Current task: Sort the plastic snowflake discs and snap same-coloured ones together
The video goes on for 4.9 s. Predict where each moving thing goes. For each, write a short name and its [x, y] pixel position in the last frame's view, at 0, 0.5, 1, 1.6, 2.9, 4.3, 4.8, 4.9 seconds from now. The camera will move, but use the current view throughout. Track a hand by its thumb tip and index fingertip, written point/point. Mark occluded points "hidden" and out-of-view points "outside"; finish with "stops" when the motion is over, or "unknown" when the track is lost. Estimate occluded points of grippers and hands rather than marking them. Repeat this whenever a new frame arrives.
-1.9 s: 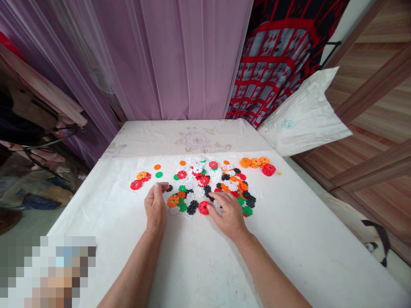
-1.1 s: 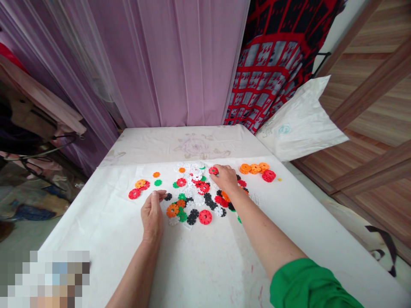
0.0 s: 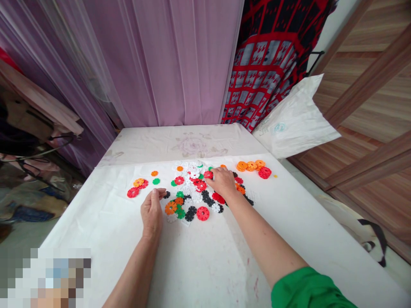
red snowflake disc: [208, 175] [207, 175] [206, 200] [203, 212] hidden hidden hidden hidden
red snowflake disc: [201, 185] [201, 185] [201, 185] [201, 185] [201, 185] [201, 185] [208, 180] [207, 180]
right hand: [207, 178]/[211, 175] [206, 177]/[210, 176] [208, 204]/[209, 194] [206, 217]/[204, 203] [210, 204]/[205, 201] [210, 179]/[205, 179] stops

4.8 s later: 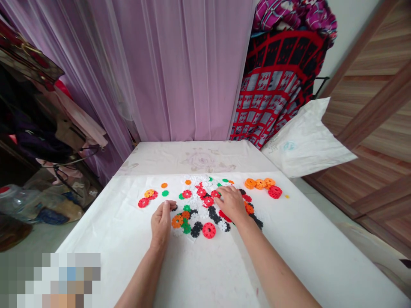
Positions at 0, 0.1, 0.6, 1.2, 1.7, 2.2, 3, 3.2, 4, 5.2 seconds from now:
red snowflake disc: [216, 195] [215, 195] [215, 194] [210, 227] [210, 228] hidden hidden hidden hidden hidden
red snowflake disc: [209, 201] [209, 201] [209, 201] [209, 201] [209, 201] [209, 201] [208, 200] [207, 199] [210, 228] hidden
right hand: [218, 196]/[215, 193] [216, 197]/[212, 192] [216, 196]/[213, 185] [212, 231]/[209, 211] [213, 233]/[209, 212] [211, 234]/[208, 212] [210, 205]/[204, 195] [210, 204]/[205, 191] [215, 234]/[206, 211] [212, 224]/[207, 211]

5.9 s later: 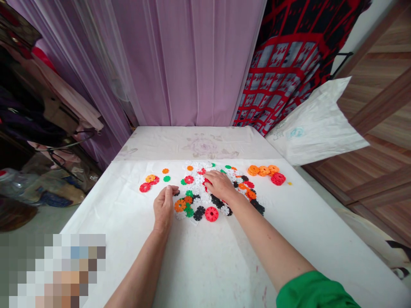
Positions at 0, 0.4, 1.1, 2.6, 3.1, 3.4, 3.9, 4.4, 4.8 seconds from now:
red snowflake disc: [207, 181] [216, 184] [218, 198] hidden hidden hidden hidden hidden hidden
red snowflake disc: [202, 172] [202, 172] [202, 172] [202, 171] [200, 169] [201, 170] [213, 202] [219, 210] [212, 213]
white snowflake disc: hidden hidden hidden hidden hidden hidden [222, 208] [217, 232] [217, 232]
right hand: [206, 183]/[202, 179] [215, 187]/[211, 180] [217, 204]/[210, 186] [206, 174]/[204, 176] [200, 171]/[202, 167] [200, 172]/[202, 165] [214, 209]/[213, 193] [221, 216]/[218, 199] [215, 217]/[210, 203]

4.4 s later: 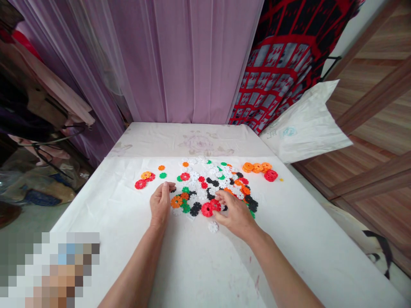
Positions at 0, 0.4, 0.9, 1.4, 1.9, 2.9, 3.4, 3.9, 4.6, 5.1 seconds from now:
red snowflake disc: [185, 176] [185, 176] [185, 176] [185, 176] [212, 201] hidden hidden hidden hidden hidden
left hand: [167, 182]/[175, 186] [167, 182]/[175, 186] [166, 182]/[174, 186] [166, 182]/[174, 186] [166, 182]/[174, 186] [197, 203]/[201, 194] [189, 197]/[187, 184] [190, 197]/[190, 188] [191, 198]/[190, 186] [186, 194]/[186, 186]
right hand: [217, 211]/[214, 195] [211, 213]/[206, 199] [200, 183]/[194, 181] [185, 178]/[184, 171] [215, 206]/[208, 189] [226, 191]/[222, 182] [213, 182]/[208, 175] [214, 175]/[207, 170] [210, 181]/[209, 172] [212, 217]/[212, 199]

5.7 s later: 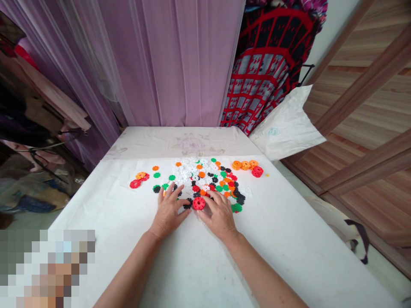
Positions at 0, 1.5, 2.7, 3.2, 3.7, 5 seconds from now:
stack of red snowflake discs: [198, 204] [199, 204] [253, 186] [250, 180] stops
left hand: [187, 208]/[189, 205] [189, 206]/[193, 203] [184, 200]/[186, 195] stops
right hand: [199, 209]/[201, 197] [196, 209]/[200, 200] [251, 190]/[255, 187] [247, 182]/[251, 180] [245, 182]/[252, 177] [249, 180]/[254, 175]

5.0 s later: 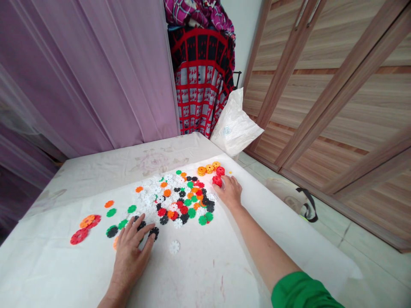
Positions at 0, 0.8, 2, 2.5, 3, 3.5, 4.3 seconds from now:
right hand: [216, 184]/[220, 177] [216, 183]/[218, 178] [224, 194]/[219, 190] [222, 188]/[217, 185] [219, 185]/[215, 182] stops

